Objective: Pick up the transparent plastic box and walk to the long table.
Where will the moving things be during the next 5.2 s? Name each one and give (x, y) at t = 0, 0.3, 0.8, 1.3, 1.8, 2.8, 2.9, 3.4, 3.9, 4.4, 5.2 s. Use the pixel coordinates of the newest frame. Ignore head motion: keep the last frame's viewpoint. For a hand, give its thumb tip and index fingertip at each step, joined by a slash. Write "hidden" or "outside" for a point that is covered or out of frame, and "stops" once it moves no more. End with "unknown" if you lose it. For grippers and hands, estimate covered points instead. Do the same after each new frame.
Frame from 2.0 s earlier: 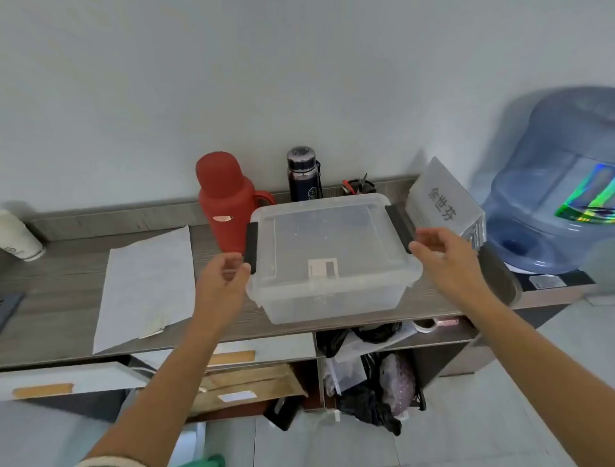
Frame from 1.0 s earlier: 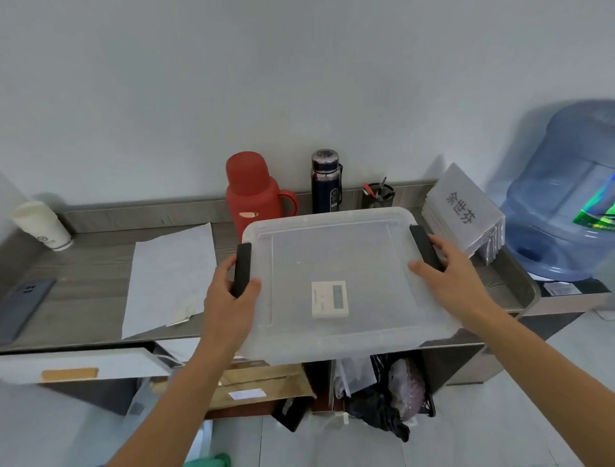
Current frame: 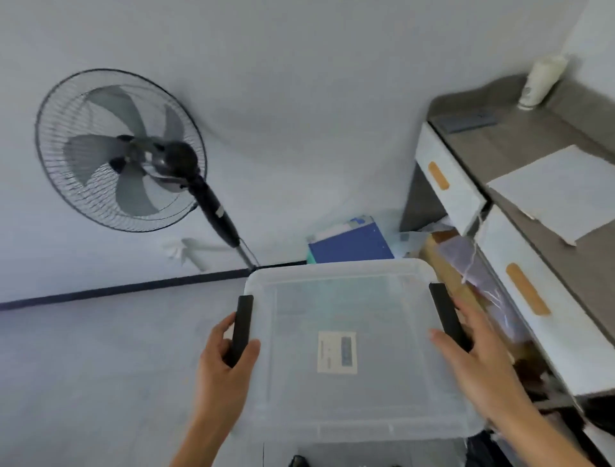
transparent plastic box with black latches: (351, 354) (192, 399) (19, 419) outside outside outside outside outside outside outside outside
transparent plastic lid: (351, 345) (187, 393) (10, 415) outside outside outside outside outside outside outside outside
small white digital timer: (337, 352) (184, 404) (22, 431) outside outside outside outside outside outside outside outside
left hand: (257, 343)/(246, 316) (67, 445)/(49, 419) outside outside outside outside outside outside outside outside outside
right hand: (428, 330)/(442, 296) (253, 342)/(260, 307) (66, 340)/(71, 312) outside outside outside outside outside outside outside outside

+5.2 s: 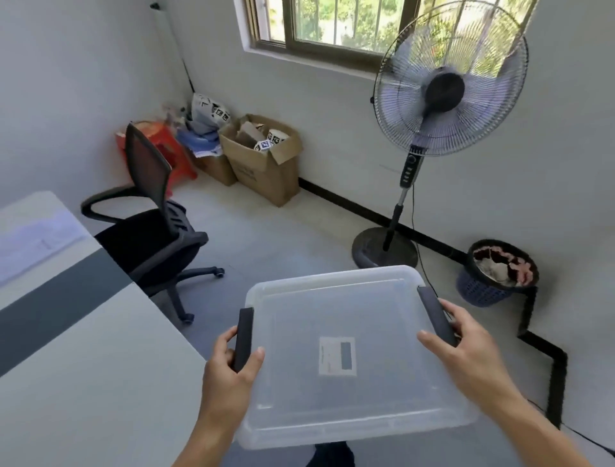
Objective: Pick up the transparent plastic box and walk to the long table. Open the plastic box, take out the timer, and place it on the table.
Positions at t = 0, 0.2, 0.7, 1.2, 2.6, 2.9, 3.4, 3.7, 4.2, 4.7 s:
transparent plastic box with black latches: (348, 358) (323, 281) (244, 213) (151, 235) (61, 349) (64, 348) (78, 346) stops
transparent plastic lid: (348, 351) (322, 275) (241, 207) (145, 229) (50, 347) (56, 348) (51, 338) outside outside outside
small white digital timer: (337, 356) (316, 289) (241, 229) (156, 253) (78, 367) (86, 367) stops
left hand: (262, 349)/(247, 329) (249, 278)/(235, 265) (186, 225)/(172, 225) (106, 273)/(84, 284) (58, 396)/(53, 435) (62, 390)/(60, 429) (56, 399)/(63, 405) outside (58, 416)/(54, 452) (62, 416)/(69, 440)
right hand: (418, 332)/(432, 299) (376, 251)/(386, 225) (270, 176)/(268, 164) (149, 187)/(140, 181) (22, 307)/outside (11, 298)/outside (33, 291)/(28, 297) outside outside outside

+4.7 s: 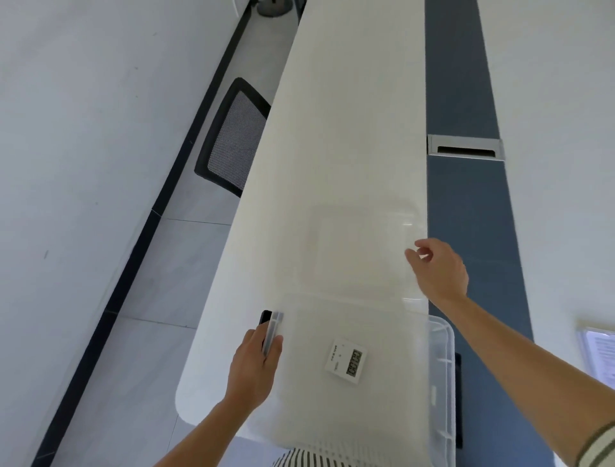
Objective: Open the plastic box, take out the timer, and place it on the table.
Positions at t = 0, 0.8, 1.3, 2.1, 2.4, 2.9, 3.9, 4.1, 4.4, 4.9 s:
small white digital timer: (346, 360) (344, 360) (357, 344) (392, 336) (387, 334) (400, 352) (536, 295) (513, 282) (512, 275) (513, 276)
left hand: (277, 332)/(272, 320) (279, 336)/(262, 309) (325, 334)/(332, 320) (364, 363)/(361, 335) (358, 346)/(356, 331) (360, 349)/(366, 334) (443, 317)/(423, 300) (445, 325)/(415, 309) (432, 323)/(411, 314) (415, 305)/(402, 293)
right hand: (410, 251)/(415, 246) (349, 390)/(352, 335) (367, 399)/(375, 312) (391, 377)/(392, 321) (382, 389)/(397, 306) (443, 376)/(433, 346) (533, 309)/(564, 289) (506, 287)/(533, 279) (501, 274)/(533, 278) (527, 263)/(552, 254)

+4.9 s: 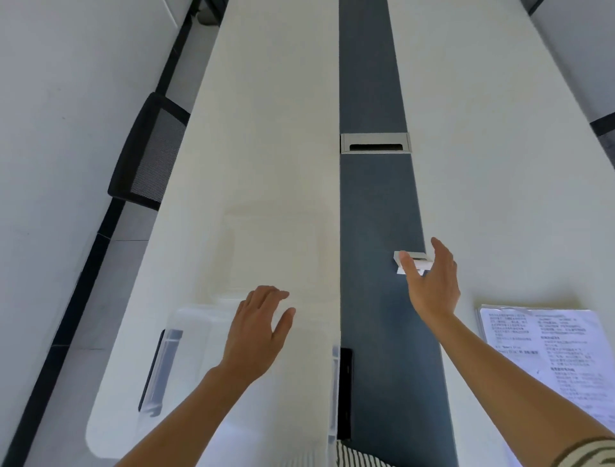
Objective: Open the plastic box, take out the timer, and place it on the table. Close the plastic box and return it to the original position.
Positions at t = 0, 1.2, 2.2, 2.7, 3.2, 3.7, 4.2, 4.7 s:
transparent plastic box with black latches: (245, 380) (245, 380) (245, 380) (244, 395) (243, 404) outside outside outside
transparent plastic lid: (276, 250) (251, 254) (256, 387) (255, 383) (255, 386) outside outside outside
left hand: (291, 308)/(287, 297) (154, 366)/(158, 343) (159, 383)/(148, 351) (163, 381)/(164, 382) (155, 394)/(159, 387) outside outside outside
right hand: (404, 253)/(432, 240) (307, 263)/(306, 263) (315, 434)/(350, 406) (320, 393)/(329, 405) (324, 395)/(333, 410) outside outside outside

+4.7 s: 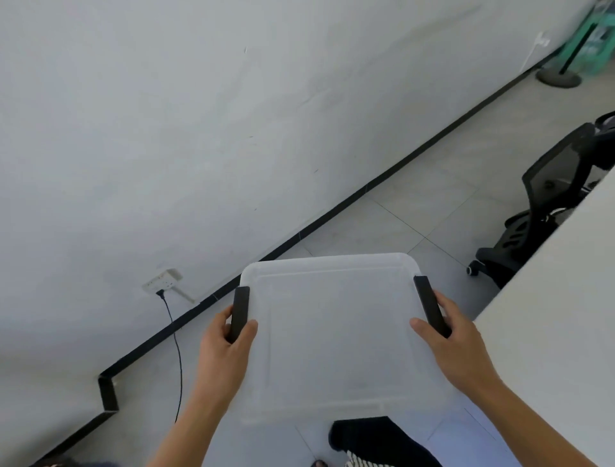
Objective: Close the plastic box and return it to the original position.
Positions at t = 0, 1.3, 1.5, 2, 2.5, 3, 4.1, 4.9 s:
transparent plastic box with black latches: (338, 339) (458, 90) (486, 76) (530, 31) (590, 1) outside outside outside
transparent plastic lid: (338, 333) (463, 74) (493, 60) (536, 17) outside outside outside outside
left hand: (255, 322)/(247, 302) (433, 50)/(432, 50) (464, 39)/(463, 38) (507, 3)/(505, 3) outside outside outside outside
right hand: (411, 319)/(421, 291) (503, 82)/(518, 84) (532, 68)/(545, 71) (573, 18)/(585, 19) outside outside outside outside

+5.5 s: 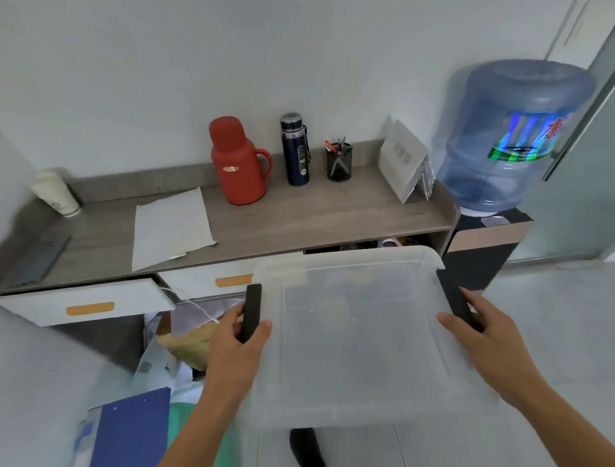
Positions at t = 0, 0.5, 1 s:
transparent plastic box with black latches: (357, 337) (326, 206) (334, 184)
transparent plastic lid: (357, 330) (327, 198) (334, 174)
left hand: (269, 319)/(258, 302) (267, 190)/(266, 181) (284, 174)/(281, 167)
right hand: (438, 311)/(446, 287) (378, 185)/(391, 178) (375, 160)/(383, 151)

